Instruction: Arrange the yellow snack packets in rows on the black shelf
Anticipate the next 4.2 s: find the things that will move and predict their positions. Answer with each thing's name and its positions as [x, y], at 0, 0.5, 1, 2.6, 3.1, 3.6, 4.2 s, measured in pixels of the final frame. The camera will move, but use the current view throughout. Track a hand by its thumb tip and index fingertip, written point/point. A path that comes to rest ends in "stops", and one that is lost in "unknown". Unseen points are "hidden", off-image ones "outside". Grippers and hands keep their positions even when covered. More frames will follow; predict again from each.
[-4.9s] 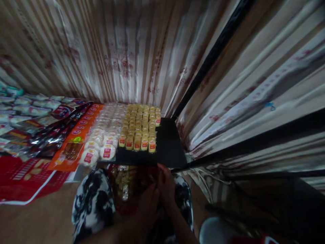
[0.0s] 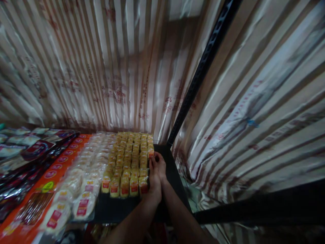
left hand: [166, 166]/[159, 156] [161, 159]/[164, 151] [169, 179]/[166, 169] outside unknown
right hand: [152, 156]/[152, 154] [153, 157]/[153, 153] [161, 174]/[160, 168] unknown

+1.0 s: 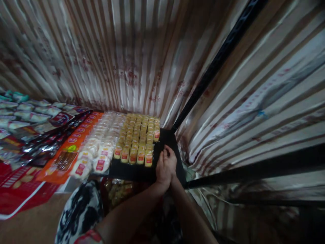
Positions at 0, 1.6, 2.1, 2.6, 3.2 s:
yellow snack packet with red label: hidden hidden hidden [141, 201] [152, 199]
left hand: [173, 155]/[171, 148] [131, 200]/[133, 198] unknown

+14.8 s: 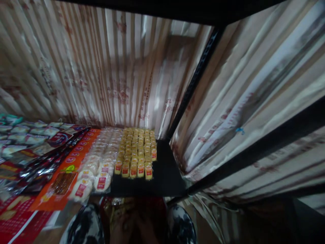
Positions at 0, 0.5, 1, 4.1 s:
yellow snack packet with red label: hidden [152, 214] [154, 204] [154, 159]
right hand: [132, 211]/[131, 212] [153, 215]/[151, 210] [162, 208]/[161, 194] [157, 164]/[157, 158]

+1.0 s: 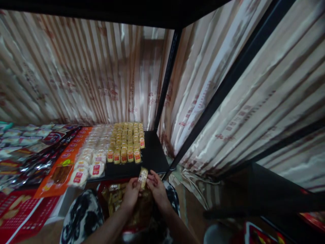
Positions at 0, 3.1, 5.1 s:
yellow snack packet with red label: [143, 179] [144, 146] [143, 147]
right hand: [148, 179]/[149, 171] [146, 150]/[146, 146] [109, 183]/[109, 181]

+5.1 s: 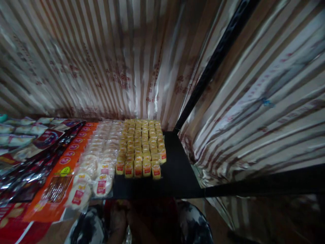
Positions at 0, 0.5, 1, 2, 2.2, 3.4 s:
yellow snack packet with red label: hidden hidden [147, 223] [171, 195] [174, 182] [164, 161]

